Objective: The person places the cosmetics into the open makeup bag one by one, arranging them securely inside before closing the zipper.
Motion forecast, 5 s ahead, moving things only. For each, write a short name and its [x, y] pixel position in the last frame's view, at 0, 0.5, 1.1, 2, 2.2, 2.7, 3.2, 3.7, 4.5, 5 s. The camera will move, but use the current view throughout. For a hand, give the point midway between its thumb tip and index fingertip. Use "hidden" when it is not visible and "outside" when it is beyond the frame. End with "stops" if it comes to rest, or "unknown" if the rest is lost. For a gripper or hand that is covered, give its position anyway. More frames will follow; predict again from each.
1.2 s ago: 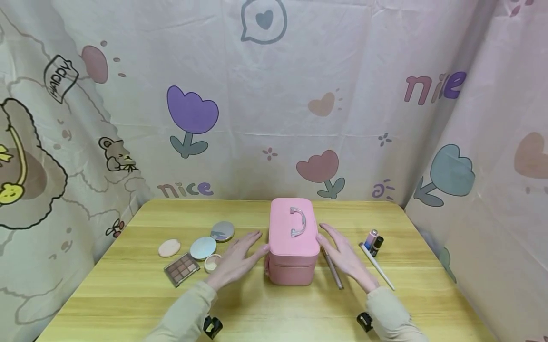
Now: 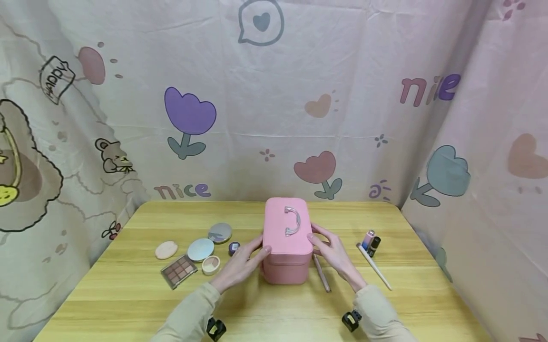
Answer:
pink makeup case with silver handle: [286, 245] [283, 245] [285, 244] [288, 243] [289, 243] [292, 243] [299, 243] stops
left hand: [263, 240] [259, 239] [263, 234] [273, 225] [277, 223] [290, 219] [290, 226] [262, 230] [258, 242] [258, 241]
right hand: [305, 231] [302, 230] [308, 230] [314, 227] [315, 226] [319, 224] [338, 217] [344, 215] [344, 217] [343, 222]

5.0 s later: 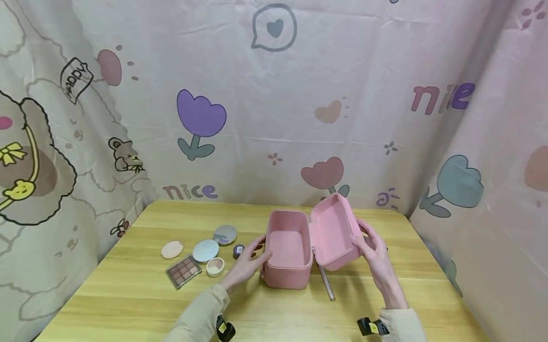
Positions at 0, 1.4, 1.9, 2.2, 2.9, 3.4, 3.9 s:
rectangular eyeshadow palette: [184, 272] [184, 270] [184, 268] [181, 265] [196, 251] [209, 245] [229, 238]
left hand: [263, 245] [181, 272] [177, 269] [176, 267] [190, 254] [204, 246] [224, 239]

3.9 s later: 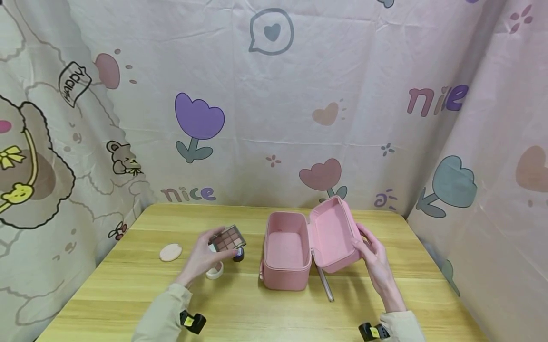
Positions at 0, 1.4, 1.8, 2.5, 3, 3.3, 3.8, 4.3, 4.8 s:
rectangular eyeshadow palette: [228, 240] [279, 227] [286, 225] [292, 227] [292, 227] [292, 227] [292, 235] [289, 244] [289, 244]
left hand: [223, 241] [276, 227] [284, 227] [289, 228] [288, 228] [288, 229] [289, 228] [286, 225] [255, 213]

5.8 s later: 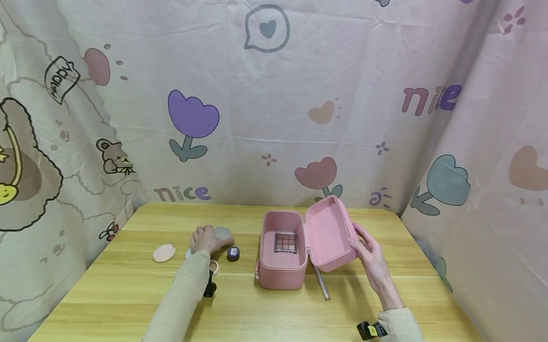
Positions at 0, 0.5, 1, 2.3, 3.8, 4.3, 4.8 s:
round silver compact: [221, 236] [222, 235] [233, 220] [285, 221] [289, 238] stops
left hand: [215, 239] [216, 236] [226, 222] [280, 225] [283, 225] [274, 217] [241, 220]

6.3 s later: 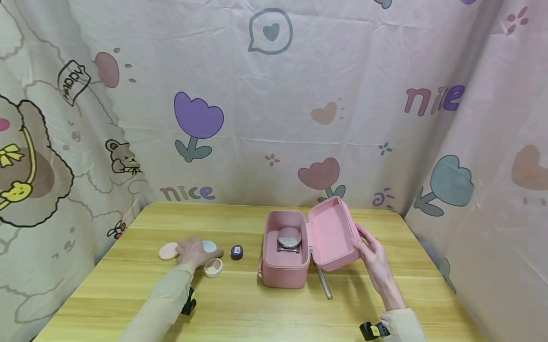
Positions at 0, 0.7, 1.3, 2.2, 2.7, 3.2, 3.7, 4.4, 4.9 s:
round pale blue compact: [206, 248] [208, 247] [217, 235] [247, 214] [263, 209] [278, 211] [288, 218] [292, 224] [293, 227]
left hand: [202, 253] [201, 253] [211, 238] [243, 214] [259, 210] [276, 212] [284, 220] [290, 229] [290, 231]

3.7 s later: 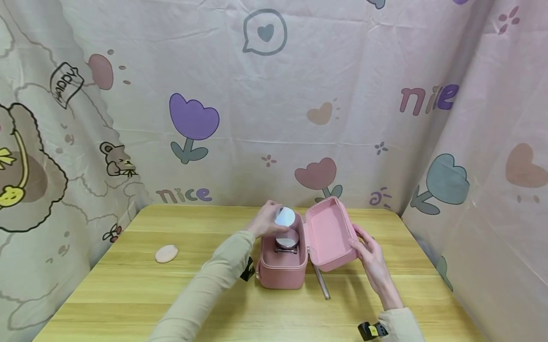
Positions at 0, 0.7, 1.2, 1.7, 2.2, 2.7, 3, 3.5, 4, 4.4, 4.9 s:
round pale blue compact: [285, 219] [289, 225] [291, 228] [288, 236] stops
left hand: [281, 221] [287, 230] [287, 231] [285, 225] [280, 222] [261, 222] [243, 228] [214, 234] [208, 258] [208, 268] [209, 272]

